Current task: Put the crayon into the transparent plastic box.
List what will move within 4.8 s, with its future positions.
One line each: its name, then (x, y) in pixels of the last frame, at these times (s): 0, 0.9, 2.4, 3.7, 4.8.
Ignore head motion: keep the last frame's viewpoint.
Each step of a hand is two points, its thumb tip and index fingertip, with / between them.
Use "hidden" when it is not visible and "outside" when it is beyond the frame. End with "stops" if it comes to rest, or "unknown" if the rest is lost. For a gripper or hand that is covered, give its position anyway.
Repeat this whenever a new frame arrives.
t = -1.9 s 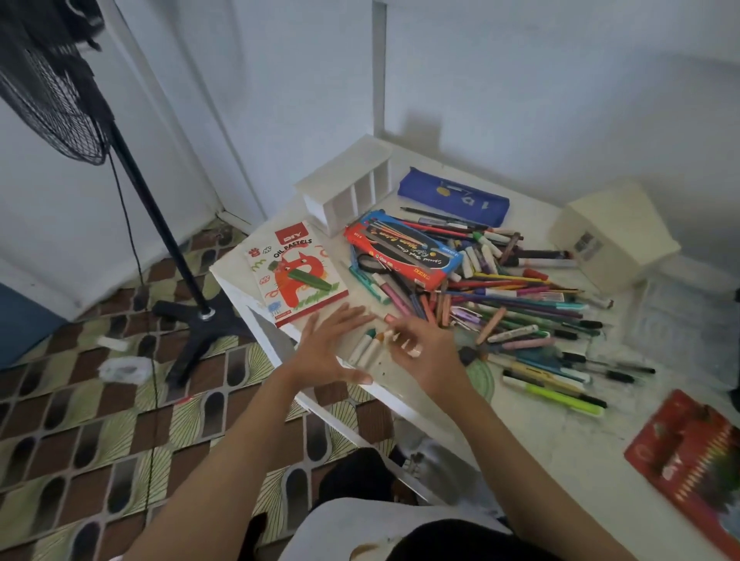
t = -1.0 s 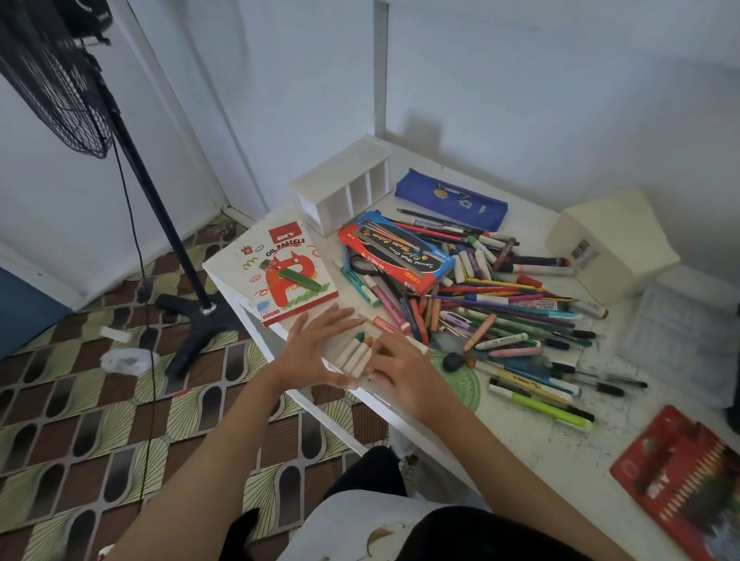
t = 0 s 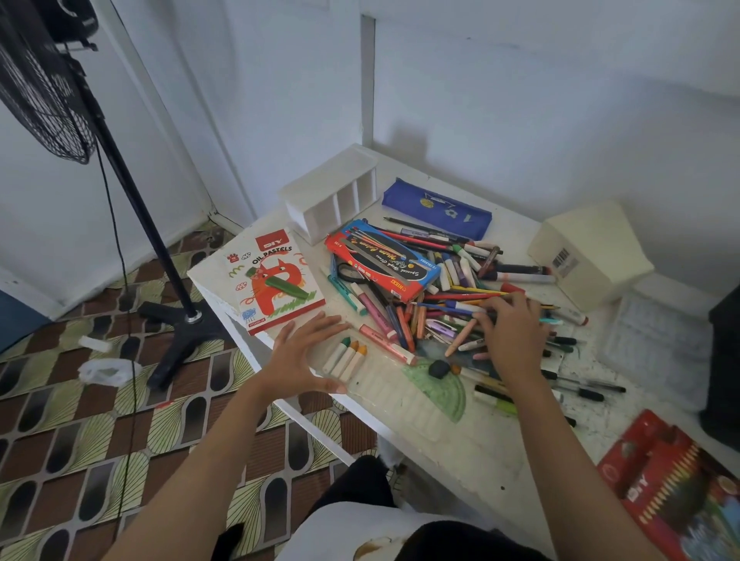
red and blue crayon box: (383, 259) (383, 259) (344, 251) stops
right hand: (481, 309)/(485, 304) (366, 376)/(371, 372) (357, 294)/(362, 272) (370, 377)/(366, 374) (452, 278)/(452, 273)

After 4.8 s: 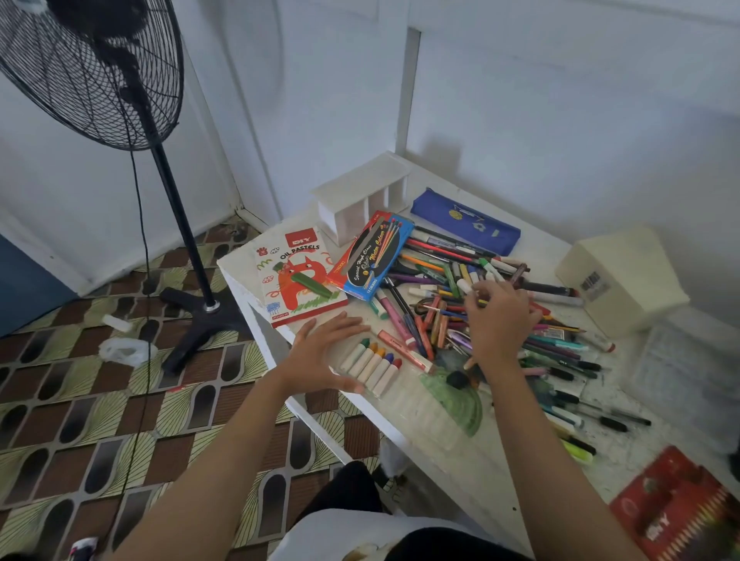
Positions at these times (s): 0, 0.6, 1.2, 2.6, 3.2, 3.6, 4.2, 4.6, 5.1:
black-tipped crayon: (467, 289) (408, 374) (394, 387) stops
peach-tipped crayon: hidden hidden hidden (448, 341) (417, 372) (411, 382) (406, 388) stops
right hand: (477, 291)/(477, 286) (407, 374)/(406, 365) (395, 381)/(392, 373) (435, 344)/(442, 334) (419, 371)/(418, 363) (404, 406)/(406, 409) (419, 385)/(418, 379) (489, 304)/(487, 305) (484, 283)/(487, 288)

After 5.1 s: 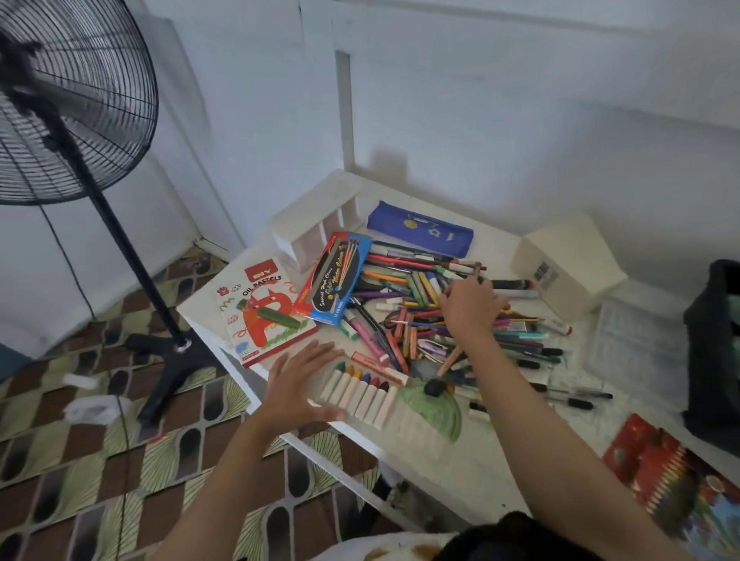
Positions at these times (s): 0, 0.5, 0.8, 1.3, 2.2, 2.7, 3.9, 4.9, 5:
blue-tipped crayon: (444, 285) (437, 288) (417, 353) (396, 412) stops
green-tipped crayon: hidden hidden hidden hidden (453, 273) (455, 267) (426, 399) (408, 414) (408, 414)
right hand: (446, 289)/(450, 293) (446, 290)/(444, 282) (421, 347)/(419, 342) (388, 427)/(393, 427) (427, 352)/(428, 356) (466, 277)/(462, 268) (431, 394)/(425, 384) (402, 376)/(399, 372) (419, 337)/(416, 336)

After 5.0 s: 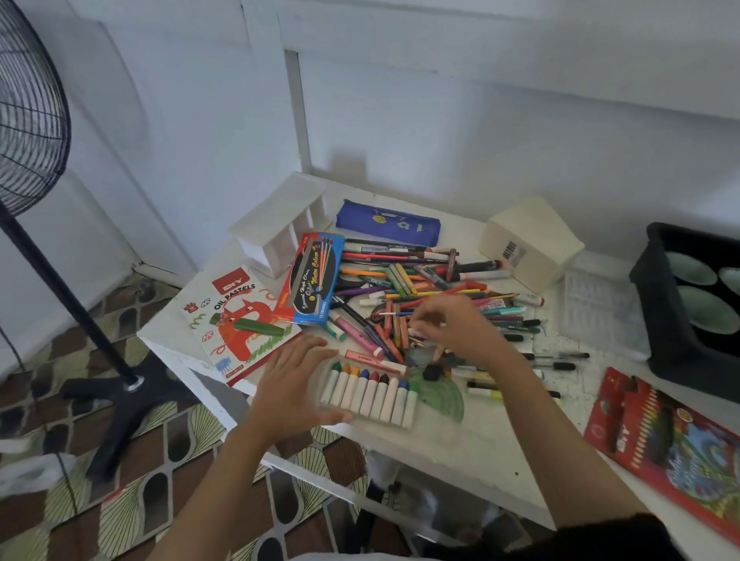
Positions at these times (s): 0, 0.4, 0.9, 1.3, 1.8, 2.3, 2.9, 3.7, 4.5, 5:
brown-tipped crayon: hidden (435, 255) (435, 263) (450, 270) (434, 377) (421, 409) stops
red-tipped crayon: hidden hidden hidden hidden hidden hidden hidden (440, 250) (467, 260) (450, 377)
right hand: (411, 325)/(409, 324) (443, 257)/(433, 245) (439, 260)/(436, 255) (445, 272)/(439, 263) (439, 380)/(428, 362) (425, 420)/(407, 415) (452, 300)/(448, 302) (448, 247)/(437, 244) (466, 259)/(470, 251) (453, 371)/(445, 363)

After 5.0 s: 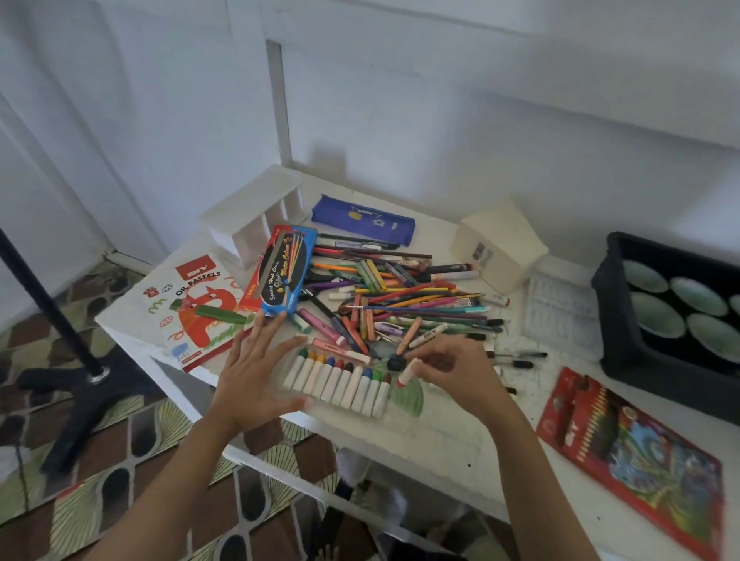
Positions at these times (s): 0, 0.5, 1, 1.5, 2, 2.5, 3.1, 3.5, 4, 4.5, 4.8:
red-tipped crayon: (409, 371) (389, 404) stops
yellow-tipped crayon: hidden hidden hidden hidden hidden hidden (430, 345) (409, 403) (402, 399) stops
right hand: (412, 365)/(404, 357) (387, 402)/(380, 397) (428, 305)/(425, 306) (447, 262)/(436, 253) (433, 259)/(429, 260) (449, 253)/(446, 245) (438, 333)/(439, 326) (407, 411)/(404, 409) (397, 417)/(395, 416) (385, 399)/(402, 393) (368, 398)/(383, 380)

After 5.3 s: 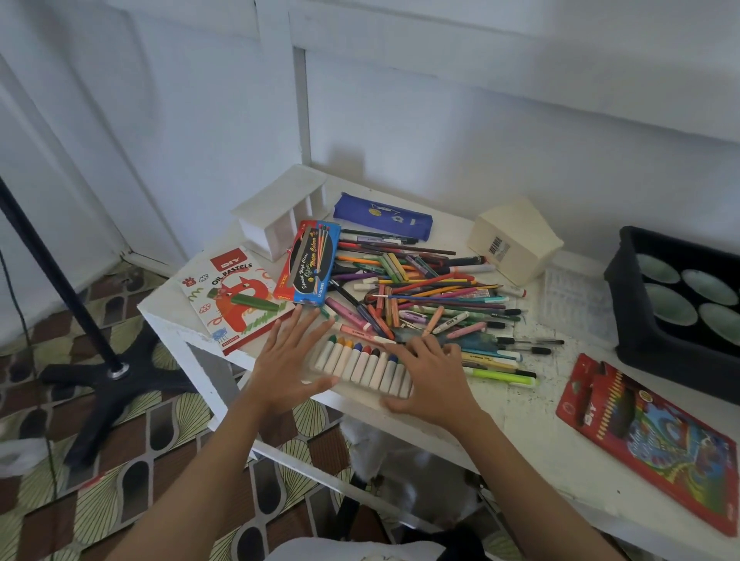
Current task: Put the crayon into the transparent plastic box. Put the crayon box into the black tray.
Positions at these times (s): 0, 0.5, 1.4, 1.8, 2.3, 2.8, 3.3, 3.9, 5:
clear plastic crayon tray: (364, 368) (393, 340) (457, 257) (430, 237) (416, 242) (432, 235) hidden hidden hidden
orange-tipped crayon: (333, 357) (368, 331) (433, 243) (400, 229) (387, 238) hidden hidden hidden hidden
dark blue-tipped crayon: (342, 360) (378, 334) (444, 249) (413, 232) (398, 239) hidden hidden hidden hidden
crimson-tipped crayon: (351, 363) (388, 338) (453, 254) (425, 234) (410, 240) hidden hidden hidden hidden
black-tipped crayon: (361, 365) (398, 341) (463, 259) (436, 238) (421, 242) hidden hidden hidden hidden
peach-tipped crayon: (370, 369) (408, 344) (472, 264) (448, 242) (433, 243) hidden hidden hidden hidden
blue-tipped crayon: (379, 371) (417, 348) (480, 271) (460, 246) (445, 245) hidden hidden hidden hidden
green-tipped crayon: (388, 375) (427, 352) (490, 276) (472, 250) (457, 246) hidden hidden hidden hidden
brown-tipped crayon: (397, 378) (438, 355) (500, 282) (483, 254) (469, 248) hidden hidden hidden hidden
red-tipped crayon: (406, 382) (447, 358) (509, 287) (494, 256) (478, 249) hidden hidden hidden hidden
red and blue crayon box: (309, 261) (309, 261) (343, 232) (317, 224) (311, 231) (362, 252) (367, 247) (338, 287) (322, 299)
thin blue paintbrush: hidden hidden hidden hidden hidden hidden hidden (380, 228) (373, 168)
left hand: (340, 372)/(332, 315) (315, 321)/(315, 300) (343, 273)/(320, 208) (303, 251)/(323, 201) (289, 252)/(323, 203) (367, 286)/(370, 225) (398, 279)/(356, 222) (345, 246)/(325, 210) (320, 261)/(302, 249)
right hand: (379, 400)/(390, 354) (407, 370)/(413, 321) (469, 291)/(478, 246) (453, 271)/(447, 218) (437, 269)/(432, 214) (422, 268)/(415, 203) (387, 242)/(388, 179) (383, 225)/(378, 199) (383, 157)/(389, 139)

